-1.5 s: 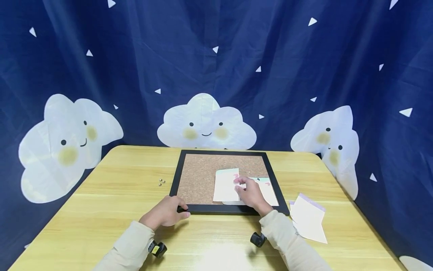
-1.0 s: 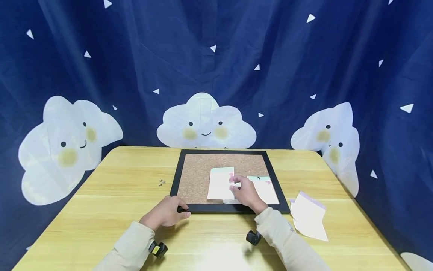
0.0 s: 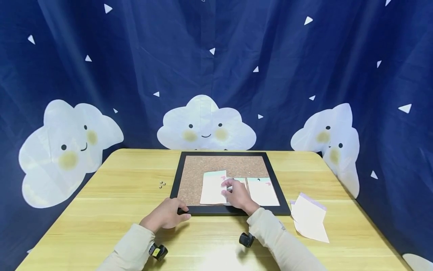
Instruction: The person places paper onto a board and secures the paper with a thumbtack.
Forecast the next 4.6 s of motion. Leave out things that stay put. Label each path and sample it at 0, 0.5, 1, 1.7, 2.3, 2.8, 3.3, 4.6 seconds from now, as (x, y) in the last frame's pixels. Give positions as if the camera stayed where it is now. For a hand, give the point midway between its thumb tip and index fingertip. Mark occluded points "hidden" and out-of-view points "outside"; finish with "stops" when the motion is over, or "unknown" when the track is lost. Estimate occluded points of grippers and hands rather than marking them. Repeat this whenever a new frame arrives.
white note paper with green header: (214, 187) (210, 188) (208, 189) (206, 190) stops
left hand: (187, 216) (188, 216) (187, 216) (187, 216) (187, 216) (187, 216) (182, 200) (160, 188)
right hand: (220, 190) (217, 190) (215, 192) (212, 195) stops

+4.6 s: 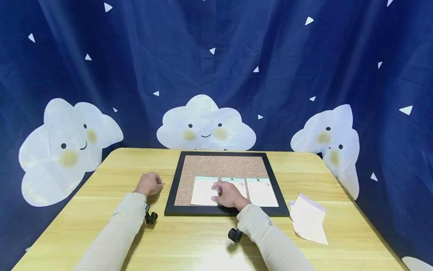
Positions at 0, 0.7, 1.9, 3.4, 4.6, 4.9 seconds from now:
left hand: (159, 187) (159, 189) (170, 179) (192, 175) (203, 175) (205, 176)

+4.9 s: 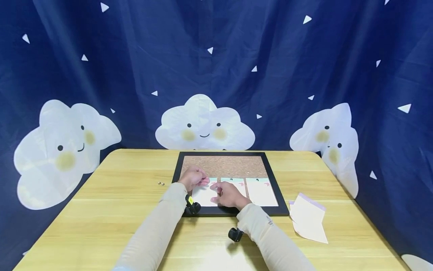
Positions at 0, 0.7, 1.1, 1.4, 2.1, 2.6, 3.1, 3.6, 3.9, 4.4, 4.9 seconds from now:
left hand: (205, 177) (207, 179) (207, 179) (207, 179) (207, 180) (204, 178) (204, 179) (205, 183) (205, 184) (205, 186) (206, 187)

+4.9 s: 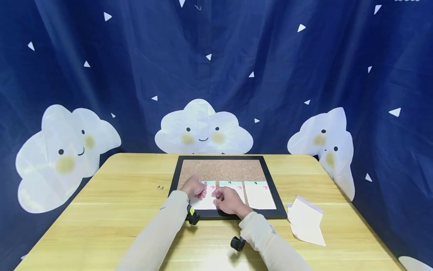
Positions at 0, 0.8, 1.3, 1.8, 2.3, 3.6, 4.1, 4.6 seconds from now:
left hand: (205, 190) (193, 196) (186, 204) (184, 209) (182, 217) stops
right hand: (212, 200) (223, 193) (239, 191) (255, 190) (273, 192) (307, 213) (310, 208) (317, 201)

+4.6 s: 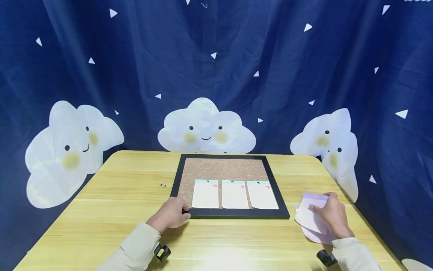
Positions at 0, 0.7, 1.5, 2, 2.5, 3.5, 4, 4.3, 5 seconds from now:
white note paper with purple header: (311, 212) (311, 201) (304, 192) (299, 187) (294, 182) (282, 175) (274, 172) (271, 171) (264, 169)
right hand: (320, 202) (321, 195) (314, 193) (309, 188) (300, 187) (288, 182) (281, 180) (278, 178) (272, 177)

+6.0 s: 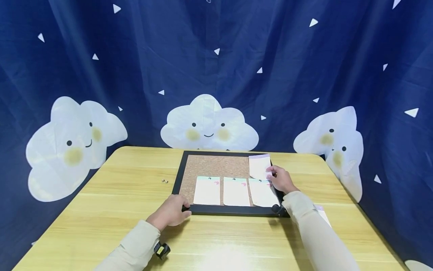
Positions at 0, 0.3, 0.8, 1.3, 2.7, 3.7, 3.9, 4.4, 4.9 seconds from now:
left hand: (189, 212) (189, 212) (189, 212) (189, 213) (168, 185) (166, 184) (164, 184) (162, 184) (173, 175)

